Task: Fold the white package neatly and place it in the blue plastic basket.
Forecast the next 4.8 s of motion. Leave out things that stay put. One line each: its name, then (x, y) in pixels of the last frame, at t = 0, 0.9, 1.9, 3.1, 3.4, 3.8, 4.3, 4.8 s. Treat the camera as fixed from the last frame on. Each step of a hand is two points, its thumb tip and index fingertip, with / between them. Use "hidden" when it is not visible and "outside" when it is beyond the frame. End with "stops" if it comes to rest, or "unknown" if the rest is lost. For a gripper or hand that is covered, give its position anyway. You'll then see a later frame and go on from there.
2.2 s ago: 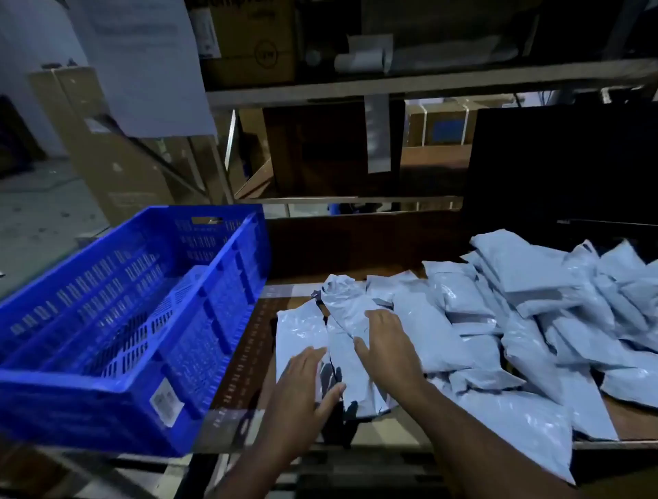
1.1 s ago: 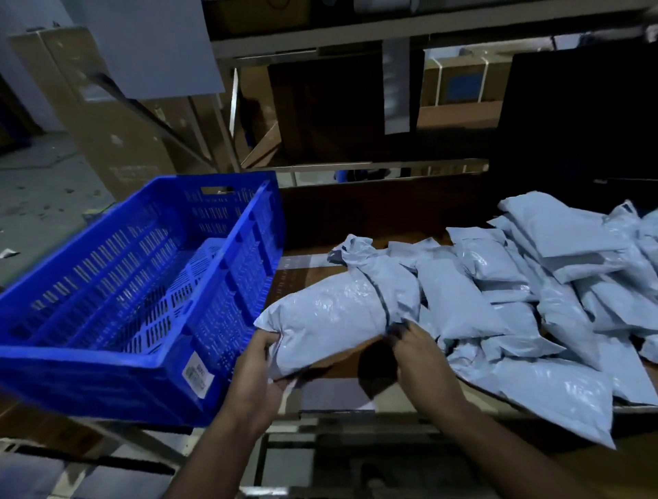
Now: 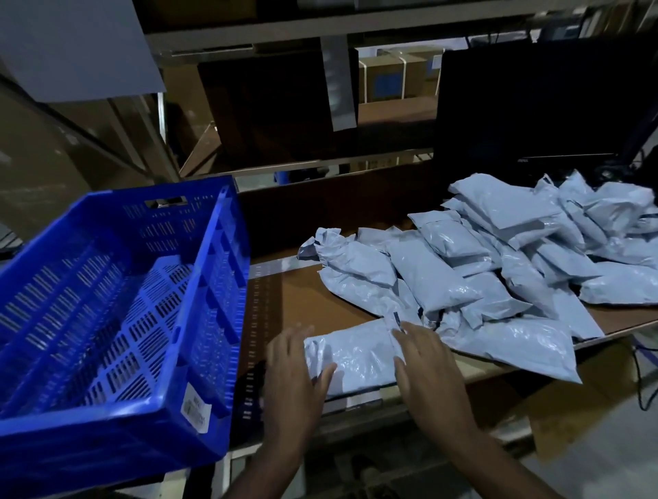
white plastic package: (355, 357) (364, 365) (371, 360) (365, 360) (367, 358) (364, 361) stops
left hand: (335, 362)/(316, 328) (344, 377)/(344, 345) (351, 368)/(342, 333) (351, 380)/(330, 336) (351, 365)/(339, 326) (350, 371)/(342, 336) (348, 372)/(324, 331) (358, 389)/(326, 337)
right hand: (396, 364)/(394, 334) (368, 378)/(358, 354) (358, 368)/(347, 343) (382, 371)/(373, 336) (359, 354)/(354, 341) (364, 373)/(353, 350) (396, 371)/(393, 328) (396, 397)/(393, 364)

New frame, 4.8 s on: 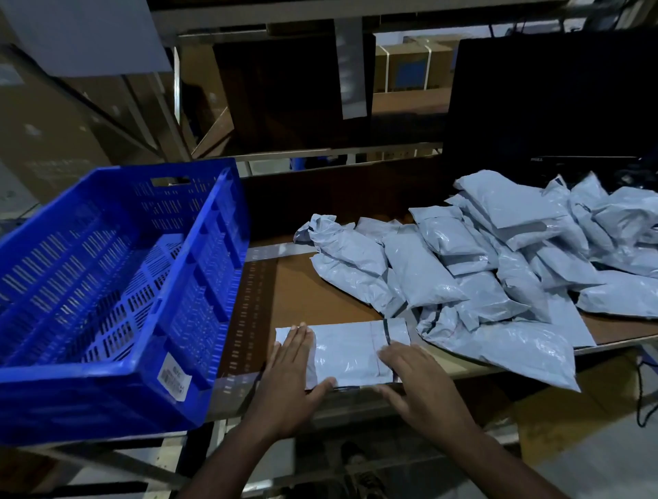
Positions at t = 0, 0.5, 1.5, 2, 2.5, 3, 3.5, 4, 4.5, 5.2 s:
white plastic package: (347, 353) (343, 354) (347, 344) (349, 350) (340, 353) (343, 351) (355, 350) (354, 348) (351, 355) (333, 345)
left hand: (336, 376)/(311, 323) (322, 391)/(320, 340) (325, 357)/(325, 331) (324, 369)/(327, 345) (319, 351)/(318, 339) (323, 349)/(306, 313) (332, 353)/(331, 326) (336, 361)/(334, 327) (325, 341)/(317, 315) (309, 341)/(308, 328)
right hand: (373, 387)/(375, 355) (395, 366)/(382, 355) (344, 350)/(341, 339) (340, 370)/(342, 340) (337, 358)/(341, 335) (360, 357)/(384, 315) (351, 362)/(354, 345) (349, 358)/(362, 322) (375, 364)/(391, 319) (358, 333)/(355, 296)

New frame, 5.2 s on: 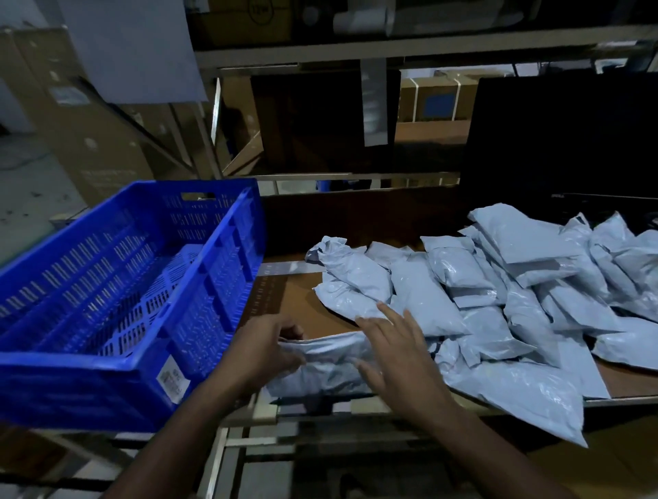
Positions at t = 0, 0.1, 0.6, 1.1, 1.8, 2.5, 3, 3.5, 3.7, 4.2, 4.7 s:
white plastic package: (327, 365) (325, 353) (317, 320) (256, 274) (170, 231) (206, 243) (207, 234) (213, 231) (207, 229) (194, 230) (194, 230)
left hand: (304, 359)/(304, 345) (301, 344)/(298, 328) (253, 271)/(260, 274) (148, 218)/(155, 216) (100, 224)/(94, 213) (148, 215)/(157, 215) (153, 201)/(162, 205) (169, 251)/(177, 243) (173, 245)/(173, 235) (226, 210)/(227, 201) (370, 281)/(363, 273)
right hand: (352, 356)/(354, 318) (364, 345)/(362, 317) (388, 300)/(382, 297) (330, 252)/(329, 244) (193, 211)/(191, 208) (220, 211)/(222, 212) (218, 208)/(221, 207) (205, 245)/(217, 240) (193, 246)/(209, 237) (235, 238)/(247, 224) (397, 322)/(419, 293)

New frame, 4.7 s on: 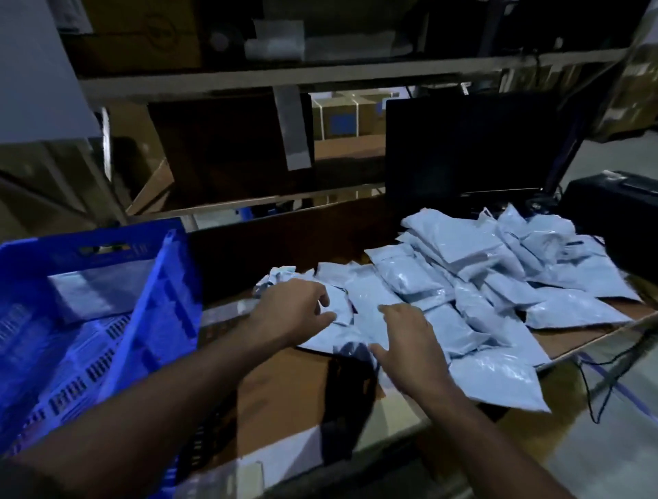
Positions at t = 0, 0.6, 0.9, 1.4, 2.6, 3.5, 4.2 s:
white plastic package: (374, 300) (371, 297) (335, 316) (320, 380) (323, 399) (326, 404) (331, 405)
left hand: (336, 309)/(326, 301) (351, 328)/(346, 328) (296, 306)/(301, 316) (283, 388)/(261, 387) (329, 418)/(315, 375) (314, 446)/(317, 393) (317, 414)/(316, 390)
right hand: (369, 343)/(382, 308) (394, 330)/(388, 301) (383, 350)/(364, 318) (381, 407)/(344, 373) (335, 411)/(324, 384) (347, 409)/(342, 393) (331, 402)/(327, 395)

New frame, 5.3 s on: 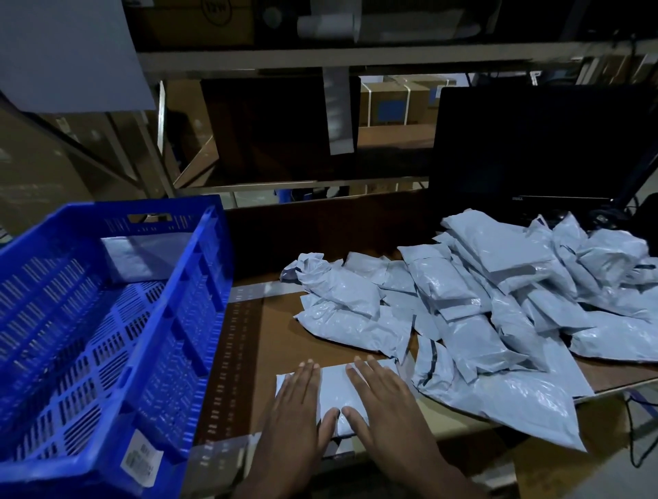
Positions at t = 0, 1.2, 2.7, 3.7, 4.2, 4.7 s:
white plastic package: (341, 396) (342, 398) (342, 377) (343, 401) (347, 403) (344, 407)
left hand: (336, 408)/(320, 376) (334, 415)/(335, 385) (306, 382)/(301, 350) (339, 407)/(333, 367) (341, 411)/(329, 367) (349, 428)/(321, 364)
right hand: (343, 404)/(346, 368) (354, 393)/(342, 364) (380, 371)/(383, 343) (351, 390)/(351, 378) (365, 408)/(374, 356) (368, 438)/(361, 388)

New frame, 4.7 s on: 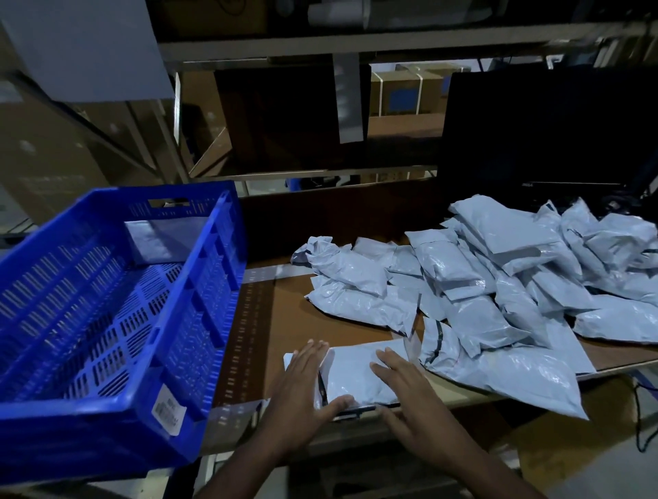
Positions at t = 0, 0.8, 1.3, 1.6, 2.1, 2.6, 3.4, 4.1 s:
white plastic package: (351, 377) (351, 361) (348, 367) (348, 369) (350, 372) (351, 372) (345, 349) (300, 292)
left hand: (355, 395)/(329, 338) (326, 352)/(296, 317) (340, 374)/(336, 352) (339, 377)/(336, 352) (340, 377)/(332, 340) (345, 374)/(326, 335) (321, 353)/(301, 326) (221, 255)/(231, 268)
right hand: (372, 405)/(367, 360) (380, 346)/(388, 330) (361, 358)/(358, 344) (356, 362)/(359, 353) (358, 366)/(372, 346) (366, 369)/(384, 333) (387, 307)/(387, 317) (368, 254)/(355, 263)

